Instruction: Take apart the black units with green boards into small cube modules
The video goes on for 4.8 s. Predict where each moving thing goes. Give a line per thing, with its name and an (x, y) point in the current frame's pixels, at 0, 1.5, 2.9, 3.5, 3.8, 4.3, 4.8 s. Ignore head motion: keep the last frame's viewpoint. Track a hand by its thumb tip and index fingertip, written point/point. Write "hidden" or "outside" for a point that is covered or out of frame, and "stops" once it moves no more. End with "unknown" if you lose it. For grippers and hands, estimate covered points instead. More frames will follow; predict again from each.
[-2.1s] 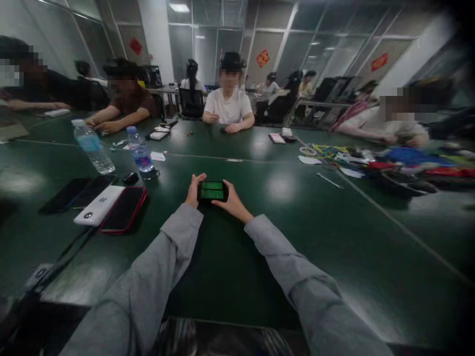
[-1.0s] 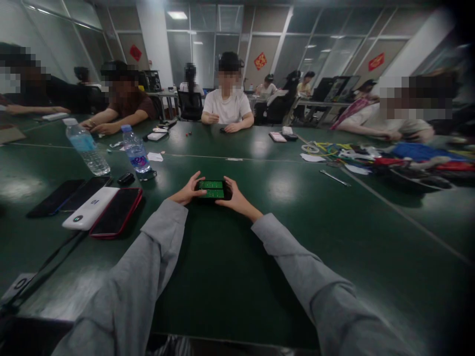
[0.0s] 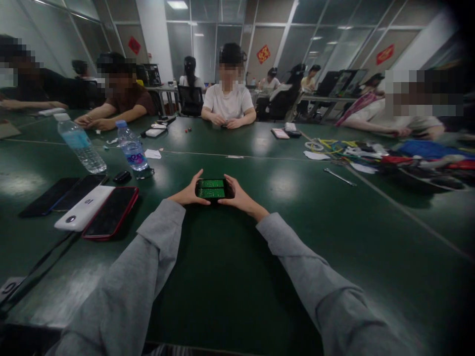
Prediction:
left hand: (205, 204)/(202, 169) (200, 186)/(203, 175) (199, 185)/(202, 175) (202, 185)/(205, 175) (202, 186)/(207, 176) (202, 185)/(207, 176) (210, 184)/(207, 176)

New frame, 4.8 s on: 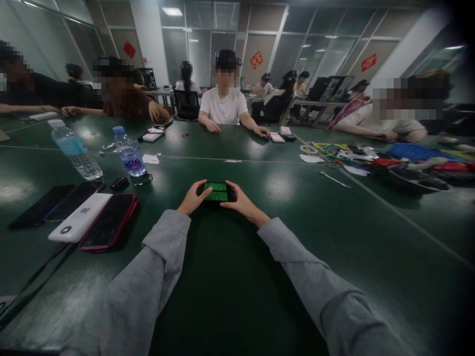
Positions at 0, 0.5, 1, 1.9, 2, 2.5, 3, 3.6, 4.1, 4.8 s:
green circuit board with small display: (216, 196) (216, 195) (216, 195) (214, 194) (214, 193) (213, 197) (214, 197) (223, 219) stops
black plastic housing: (229, 198) (230, 196) (230, 196) (226, 199) (226, 199) (221, 204) (223, 204) (226, 232) stops
left hand: (210, 189)/(207, 181) (215, 203)/(207, 180) (215, 203)/(207, 181) (212, 192)/(206, 179) (211, 192)/(206, 179) (206, 188)/(204, 181) (208, 189)/(204, 186) (208, 186)/(210, 190) (209, 190)/(212, 184) (208, 191)/(209, 187)
right hand: (222, 204)/(226, 181) (222, 204)/(226, 181) (223, 204)/(226, 180) (216, 203)/(226, 183) (215, 204)/(226, 183) (227, 191)/(224, 187) (229, 191)/(226, 187) (221, 198)/(224, 186) (219, 200)/(225, 184) (225, 201)/(222, 183)

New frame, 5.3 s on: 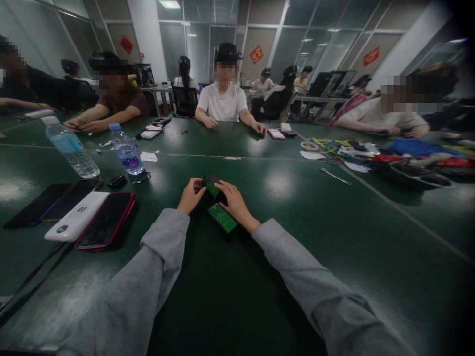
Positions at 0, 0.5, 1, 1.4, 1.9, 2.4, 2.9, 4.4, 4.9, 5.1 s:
green circuit board with small display: (211, 187) (209, 189) (207, 190) (206, 190) (201, 186) stops
right hand: (221, 201)/(215, 185) (216, 201)/(214, 187) (215, 199)/(212, 187) (217, 198)/(214, 186) (216, 198)/(214, 186) (214, 201)/(212, 187) (219, 196)/(216, 184) (229, 191)/(230, 182) (228, 196)/(222, 182) (223, 197)/(220, 184)

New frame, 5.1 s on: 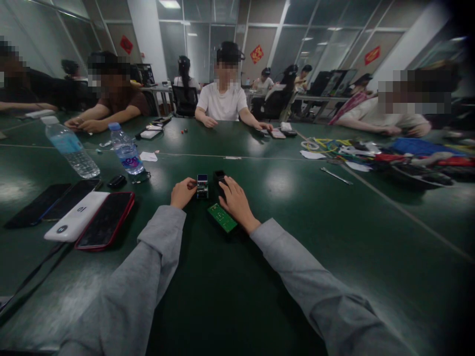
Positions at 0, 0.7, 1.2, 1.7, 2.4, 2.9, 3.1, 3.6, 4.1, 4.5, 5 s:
green circuit board with small display: (222, 218) (222, 218) (221, 215) (232, 203) (227, 199) hidden hidden hidden (236, 183) stops
black plastic housing: (225, 231) (225, 231) (229, 217) (237, 214) (237, 199) (239, 182) (236, 183) (235, 180) (256, 178) (251, 180) (251, 179)
left hand: (198, 187)/(197, 184) (195, 185)/(194, 181) (186, 181)/(184, 175) (226, 202)/(221, 192) (225, 201)/(220, 189) (192, 183)/(192, 177) (188, 183)/(190, 179) (188, 181)/(189, 179) (191, 179)/(192, 176) (199, 182)/(196, 175) (197, 178)/(197, 174)
right hand: (223, 196)/(220, 183) (224, 191)/(220, 184) (223, 223)/(226, 206) (233, 218)/(237, 202) (236, 208)/(239, 196) (245, 190)/(242, 175) (237, 192)/(236, 177) (235, 191)/(236, 176) (256, 187)/(260, 174) (250, 188)/(253, 177) (252, 188)/(250, 176)

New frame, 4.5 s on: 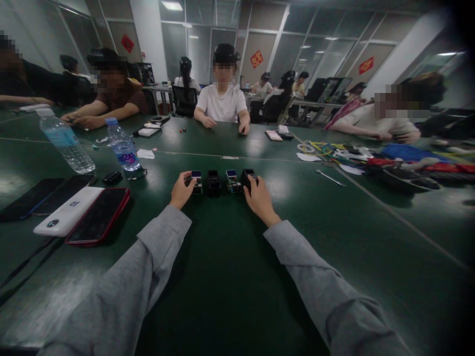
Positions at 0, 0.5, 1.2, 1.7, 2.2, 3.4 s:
left hand: (196, 179)/(193, 172) (194, 175)/(194, 171) (212, 192)/(219, 184) (189, 171)/(191, 167) (188, 174)/(189, 171) (187, 174)/(188, 171)
right hand: (246, 187)/(250, 176) (248, 187)/(247, 174) (239, 192)/(231, 183) (238, 194)/(231, 184) (247, 188)/(248, 178) (255, 184)/(258, 178)

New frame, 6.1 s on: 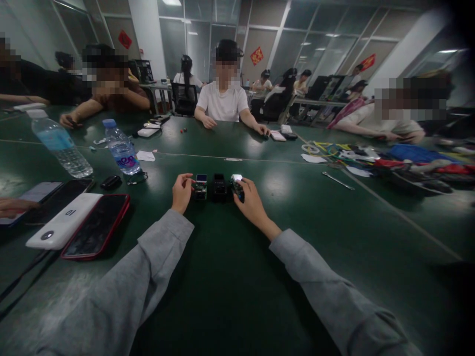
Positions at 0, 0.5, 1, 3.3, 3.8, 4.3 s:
right hand: (238, 195)/(237, 181) (247, 190)/(246, 180) (249, 185)/(248, 181) unknown

